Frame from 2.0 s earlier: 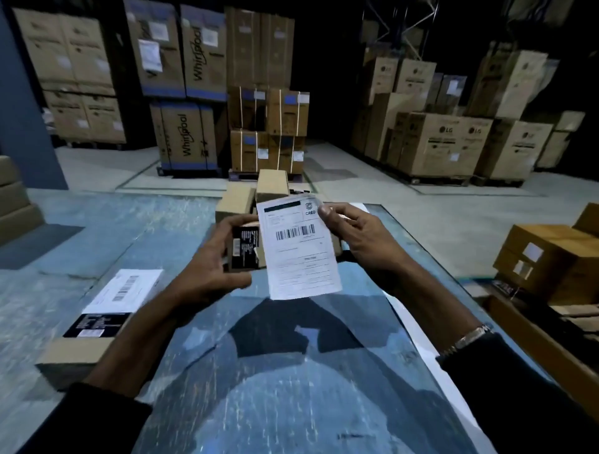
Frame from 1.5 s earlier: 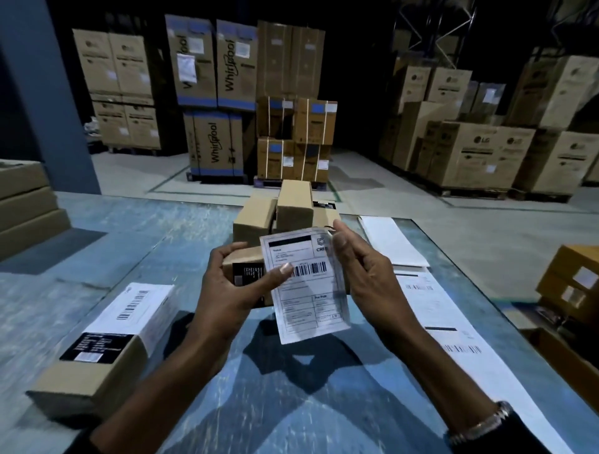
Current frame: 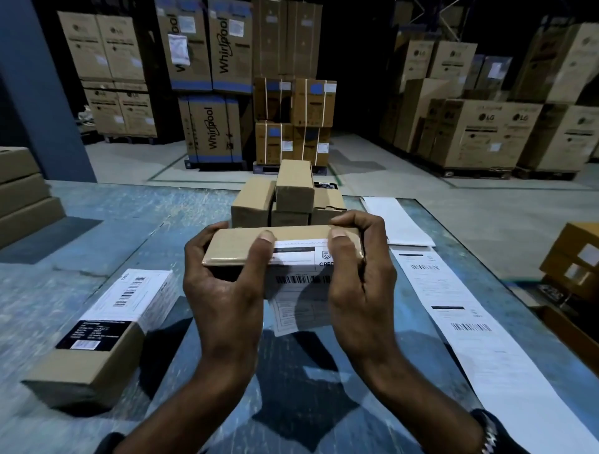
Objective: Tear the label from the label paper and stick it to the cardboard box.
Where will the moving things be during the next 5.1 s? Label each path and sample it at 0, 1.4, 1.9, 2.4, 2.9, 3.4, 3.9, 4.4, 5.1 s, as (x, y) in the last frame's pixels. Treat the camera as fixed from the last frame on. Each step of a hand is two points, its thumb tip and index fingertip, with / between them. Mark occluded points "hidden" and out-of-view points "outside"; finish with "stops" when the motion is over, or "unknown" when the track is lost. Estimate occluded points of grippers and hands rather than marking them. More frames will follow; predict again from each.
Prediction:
small cardboard box with black sticker: (279, 251) (275, 265) (275, 262) (282, 267) (332, 264) (325, 294) (315, 317) stops
white barcode shipping label: (301, 283) (302, 295) (303, 294) (307, 292) (354, 260) (335, 263) (329, 268) (333, 276) (332, 281)
left hand: (267, 233)/(229, 220) (255, 244)/(235, 237) (257, 241)/(235, 233) (250, 234)/(248, 233) (287, 290)/(280, 212) (290, 325)/(315, 284) (299, 331)/(304, 293) (301, 334)/(310, 293) (301, 333)/(314, 290)
right hand: (336, 232)/(331, 227) (341, 234)/(326, 242) (348, 228)/(324, 238) (341, 225)/(324, 249) (372, 229)/(364, 247) (381, 226)/(349, 257) (359, 338)/(336, 296) (359, 342)/(341, 297) (354, 339)/(330, 285)

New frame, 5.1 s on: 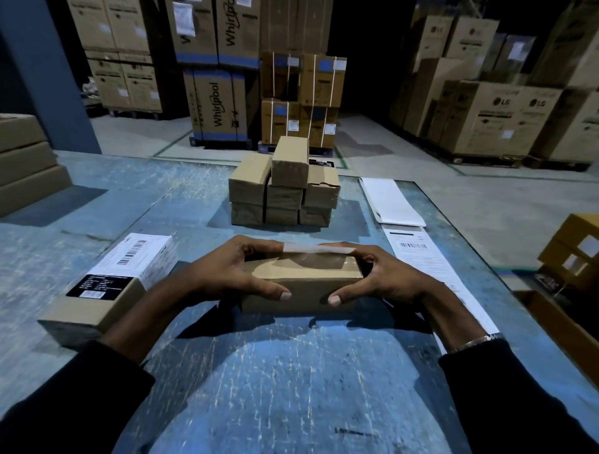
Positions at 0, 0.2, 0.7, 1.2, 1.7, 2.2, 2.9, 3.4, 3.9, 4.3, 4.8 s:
white barcode shipping label: (317, 249) (316, 251) (318, 264) (316, 262) (317, 258) (319, 260) (321, 263) (323, 263) (324, 263) (324, 263) (319, 265)
left hand: (286, 294)/(300, 257) (286, 294)/(299, 255) (286, 292)/(300, 255) (285, 292)/(298, 268) (284, 283)/(287, 276) (306, 253)/(287, 241) (300, 264)/(289, 238) (295, 247)/(283, 231) (293, 248)/(296, 251) (301, 249)/(293, 256) (291, 238)/(282, 264)
right hand: (335, 302)/(316, 253) (335, 304)/(315, 255) (334, 300)/(315, 258) (339, 299)/(320, 271) (321, 293)/(306, 252) (329, 228)/(318, 233) (337, 276)/(320, 236) (338, 251)/(327, 225) (341, 229)/(321, 228) (332, 237)/(314, 242) (326, 266)/(311, 258)

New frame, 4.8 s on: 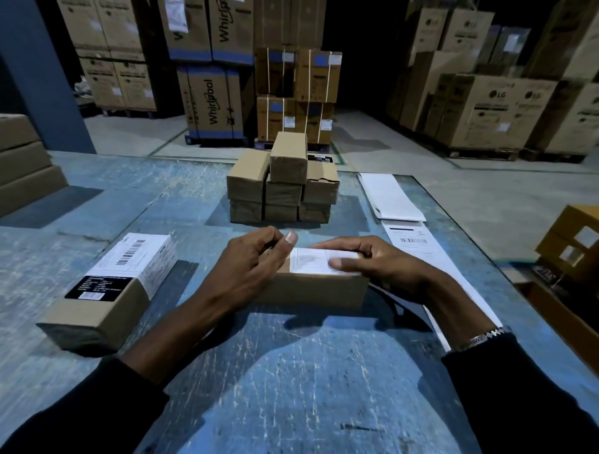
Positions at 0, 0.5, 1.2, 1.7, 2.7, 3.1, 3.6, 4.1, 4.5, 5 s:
small cardboard box with black sticker: (307, 278) (305, 268) (303, 267) (307, 263) (282, 285) (176, 265) (103, 260) (85, 272) (90, 275) (90, 275)
white barcode shipping label: (321, 261) (317, 261) (317, 262) (314, 265) (288, 281) (197, 247) (131, 235) (110, 238) stops
left hand: (292, 235)/(284, 261) (308, 273)/(291, 220) (304, 294)/(289, 246) (283, 280)/(290, 214) (270, 326)/(282, 236) (224, 272)/(188, 218) (162, 273)/(118, 217) (137, 276)/(79, 230) (191, 229)/(113, 162) (322, 166)/(277, 138)
right hand: (328, 262)/(312, 255) (325, 291)/(308, 254) (316, 254)/(332, 254) (325, 254)/(316, 261) (302, 259)/(294, 269) (297, 228)/(277, 249) (284, 261)/(273, 273) (280, 277)/(273, 278) (286, 275)/(279, 275) (330, 238)/(322, 243)

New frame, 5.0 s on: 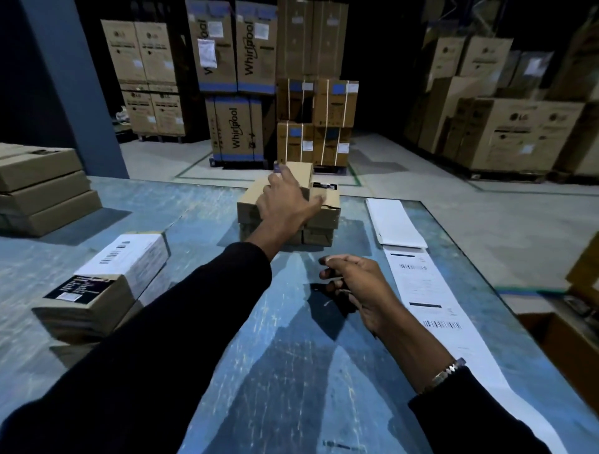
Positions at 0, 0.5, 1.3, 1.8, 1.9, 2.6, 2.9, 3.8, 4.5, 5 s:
small cardboard box with black sticker: (297, 183) (308, 248) (319, 336) (336, 326) (336, 325) (309, 341) stops
white barcode shipping label: (446, 333) (446, 333) (446, 333) (446, 333) (446, 333) (446, 333) (446, 333) (446, 333) (446, 333) (466, 405)
long white strip of label paper: (433, 307) (433, 307) (433, 307) (433, 307) (433, 307) (433, 307) (433, 307) (433, 307) outside outside
left hand: (322, 194)/(282, 168) (282, 218)/(294, 229) (313, 335)/(319, 280) (304, 323)/(308, 262) (314, 348)/(321, 263) (307, 343)/(319, 278) (322, 316)/(321, 294) outside/(448, 431) outside/(456, 442) outside
right hand: (327, 261)/(320, 265) (328, 232)/(338, 213) (342, 273)/(359, 286) (328, 282)/(322, 268) (338, 314)/(323, 284) (329, 284)/(320, 272) (379, 287)/(372, 267) outside/(460, 431) outside outside

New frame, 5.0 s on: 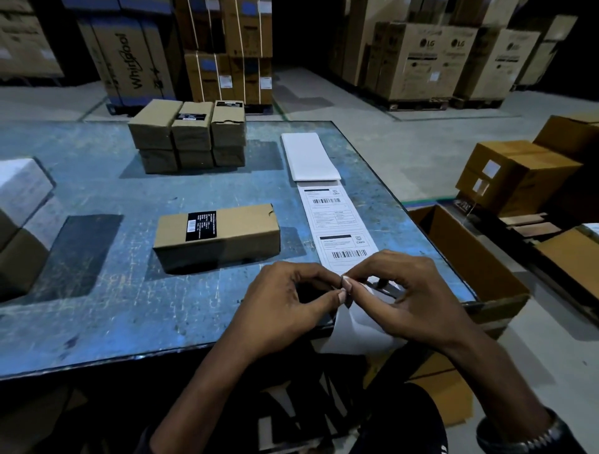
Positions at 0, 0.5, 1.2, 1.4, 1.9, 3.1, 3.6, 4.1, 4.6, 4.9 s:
white barcode shipping label: (353, 261) (351, 258) (349, 249) (349, 254) (350, 251) (398, 188) (328, 151) (223, 215) (228, 175) (227, 187)
long white strip of label paper: (349, 255) (348, 253) (353, 262) (353, 261) (356, 267) (359, 256) (351, 236) stops
left hand: (343, 293)/(346, 286) (341, 304)/(340, 285) (339, 307)/(336, 285) (347, 284)/(334, 289) (363, 289)/(325, 195) (370, 292)/(325, 197) (322, 165)/(316, 180) (216, 183)/(220, 173) (213, 155)/(210, 139) (212, 157)/(208, 138)
right hand: (351, 282)/(346, 282) (357, 270)/(353, 274) (364, 242)/(361, 245) (359, 244)/(358, 246) (359, 241)/(359, 242) (433, 165)/(431, 162) (367, 156)/(373, 154) (250, 236)/(270, 219) (217, 268)/(267, 183) (293, 202)/(267, 230)

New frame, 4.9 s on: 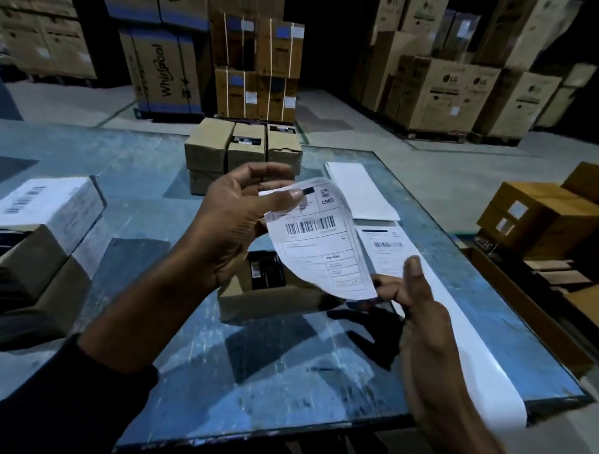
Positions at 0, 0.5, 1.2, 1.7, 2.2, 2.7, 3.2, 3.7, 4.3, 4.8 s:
white barcode shipping label: (318, 239) (327, 244) (323, 268) (325, 272) (324, 276) (325, 274) (325, 260) (319, 275) (320, 276) (318, 271)
left hand: (297, 199)/(288, 175) (299, 204)/(295, 177) (300, 229)/(301, 199) (301, 231)/(302, 199) (302, 240)/(303, 200) (302, 244)/(303, 207) (272, 240)/(260, 246) (253, 269)/(261, 261) stops
right hand: (408, 271)/(358, 292) (380, 290)/(375, 310) (371, 302)/(364, 311) (371, 304)/(362, 310) (375, 302)/(361, 321) (394, 287)/(384, 333) (254, 267)/(256, 247) (348, 248)/(364, 236) (311, 278)/(338, 238) (281, 288)/(296, 241)

